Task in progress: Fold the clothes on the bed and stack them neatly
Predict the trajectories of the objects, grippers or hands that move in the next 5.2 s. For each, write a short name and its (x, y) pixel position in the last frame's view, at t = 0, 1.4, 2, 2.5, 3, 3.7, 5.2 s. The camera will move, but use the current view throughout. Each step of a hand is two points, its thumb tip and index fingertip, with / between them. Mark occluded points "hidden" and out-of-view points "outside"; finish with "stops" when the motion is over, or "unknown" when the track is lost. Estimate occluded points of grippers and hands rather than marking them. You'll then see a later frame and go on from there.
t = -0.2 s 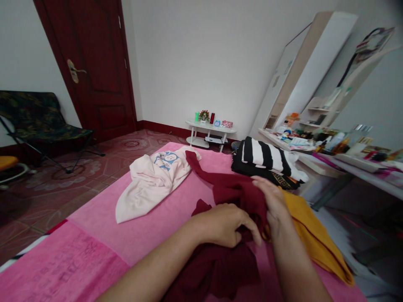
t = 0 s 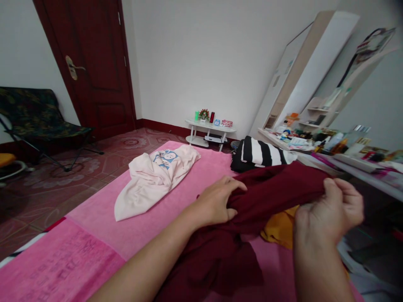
dark red sweatshirt: (233, 226) (243, 201) (234, 211) (229, 224) (226, 228) (225, 213) (224, 211)
left hand: (234, 216)/(248, 193) (195, 134)/(199, 123) (145, 233)/(170, 214) (162, 153)/(166, 149) (148, 231)/(145, 235) (151, 210)/(159, 207) (134, 237)/(149, 230)
right hand: (318, 179)/(326, 180) (331, 171)/(384, 152) (256, 242)/(238, 223) (227, 292)/(212, 273) unknown

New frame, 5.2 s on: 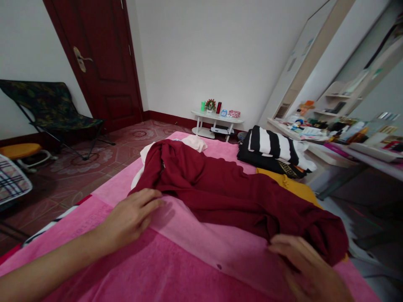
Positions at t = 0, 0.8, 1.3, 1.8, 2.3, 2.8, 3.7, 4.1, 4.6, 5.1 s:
dark red sweatshirt: (230, 195) (221, 192) (221, 213) (220, 204) (221, 194) (219, 196) (221, 205) (221, 205) (221, 205) (223, 207)
left hand: (150, 211)/(162, 207) (141, 169)/(148, 174) (168, 193)/(173, 192) (198, 161)/(197, 157) (200, 150)/(200, 146) (217, 160)/(214, 158) (215, 180)/(212, 172) (210, 188)/(208, 178) (211, 189)/(208, 179) (207, 189)/(206, 183)
right hand: (282, 256)/(268, 234) (302, 218)/(292, 210) (272, 220)/(265, 214) (241, 175)/(244, 170) (256, 162)/(255, 159) (237, 167)/(239, 162) unknown

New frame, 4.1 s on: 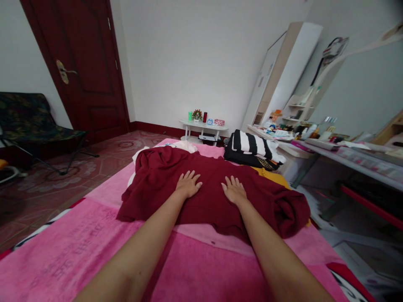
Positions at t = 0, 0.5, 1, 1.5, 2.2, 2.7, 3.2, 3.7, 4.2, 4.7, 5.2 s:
dark red sweatshirt: (211, 193) (211, 193) (214, 195) (211, 194) (217, 201) (218, 201) (212, 201) (212, 201) (212, 196) (221, 199) (232, 203)
left hand: (202, 183)/(200, 176) (202, 183)/(199, 176) (199, 183)/(198, 179) (196, 183)/(197, 180) (208, 181)/(200, 174) (209, 182)/(202, 174) (208, 182)/(202, 174) (179, 177)/(181, 179) (145, 160)/(141, 159) unknown
right hand: (223, 184)/(227, 178) (250, 234)/(246, 225) (277, 240)/(276, 250) (247, 237)/(235, 231) (247, 174)/(253, 168) (243, 168)/(242, 164) (214, 175)/(219, 168) (209, 180)/(210, 175) (210, 180)/(210, 175) (210, 180)/(210, 176) (200, 187)/(200, 183)

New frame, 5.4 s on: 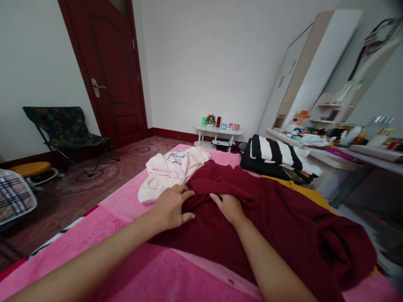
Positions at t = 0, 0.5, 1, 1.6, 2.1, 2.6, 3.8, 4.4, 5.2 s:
dark red sweatshirt: (252, 222) (246, 220) (243, 223) (242, 220) (246, 223) (237, 215) (241, 210) (249, 222) (258, 227)
left hand: (192, 214)/(195, 194) (180, 217)/(184, 209) (180, 217)/(184, 210) (187, 205)/(191, 208) (222, 205)/(215, 213) (204, 190)/(206, 182) (205, 193)/(211, 191) (205, 192)/(207, 186) (207, 198)/(214, 188)
right hand: (212, 195)/(212, 194) (219, 194)/(220, 191) unknown

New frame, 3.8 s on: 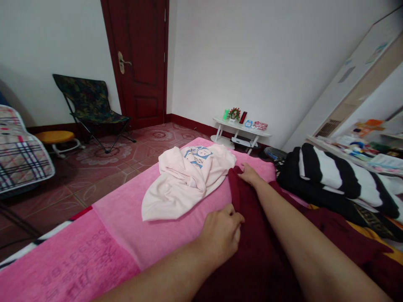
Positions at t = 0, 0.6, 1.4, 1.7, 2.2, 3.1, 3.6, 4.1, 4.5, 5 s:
dark red sweatshirt: (274, 247) (285, 270) outside (310, 301) (305, 293) (306, 290) outside hidden (301, 300) (298, 295)
left hand: (237, 224)/(245, 222) (235, 220)/(237, 208) (237, 231)/(249, 216) (239, 231)/(248, 214) (259, 271)/(267, 250) (262, 268)/(267, 241) (267, 269)/(269, 244) (219, 186)/(230, 194) (248, 241)/(245, 224) (264, 278)/(264, 277)
right hand: (236, 173)/(239, 168) (267, 190)/(263, 188) (356, 257)/(354, 262) (390, 299)/(381, 295) (380, 263)/(378, 255) (377, 262)/(383, 259) unknown

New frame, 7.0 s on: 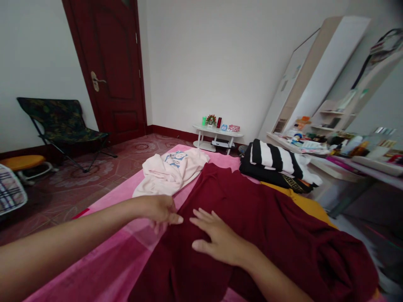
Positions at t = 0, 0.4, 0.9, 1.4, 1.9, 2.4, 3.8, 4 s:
dark red sweatshirt: (249, 231) (250, 230) (254, 233) (252, 230) (250, 226) (249, 228) (251, 248) (251, 248)
left hand: (184, 220)/(171, 225) (214, 175)/(213, 171) (216, 170)/(214, 172) (214, 166)/(214, 162) (212, 168)/(214, 161) (212, 169)/(213, 165) (157, 241)/(181, 229) (141, 265)/(173, 254)
right hand: (196, 243)/(191, 216) (192, 257)/(177, 243) (191, 258)/(178, 244) (222, 208)/(219, 200) (233, 207)/(233, 203) (234, 207)/(234, 208) (229, 272)/(216, 239) outside/(205, 266)

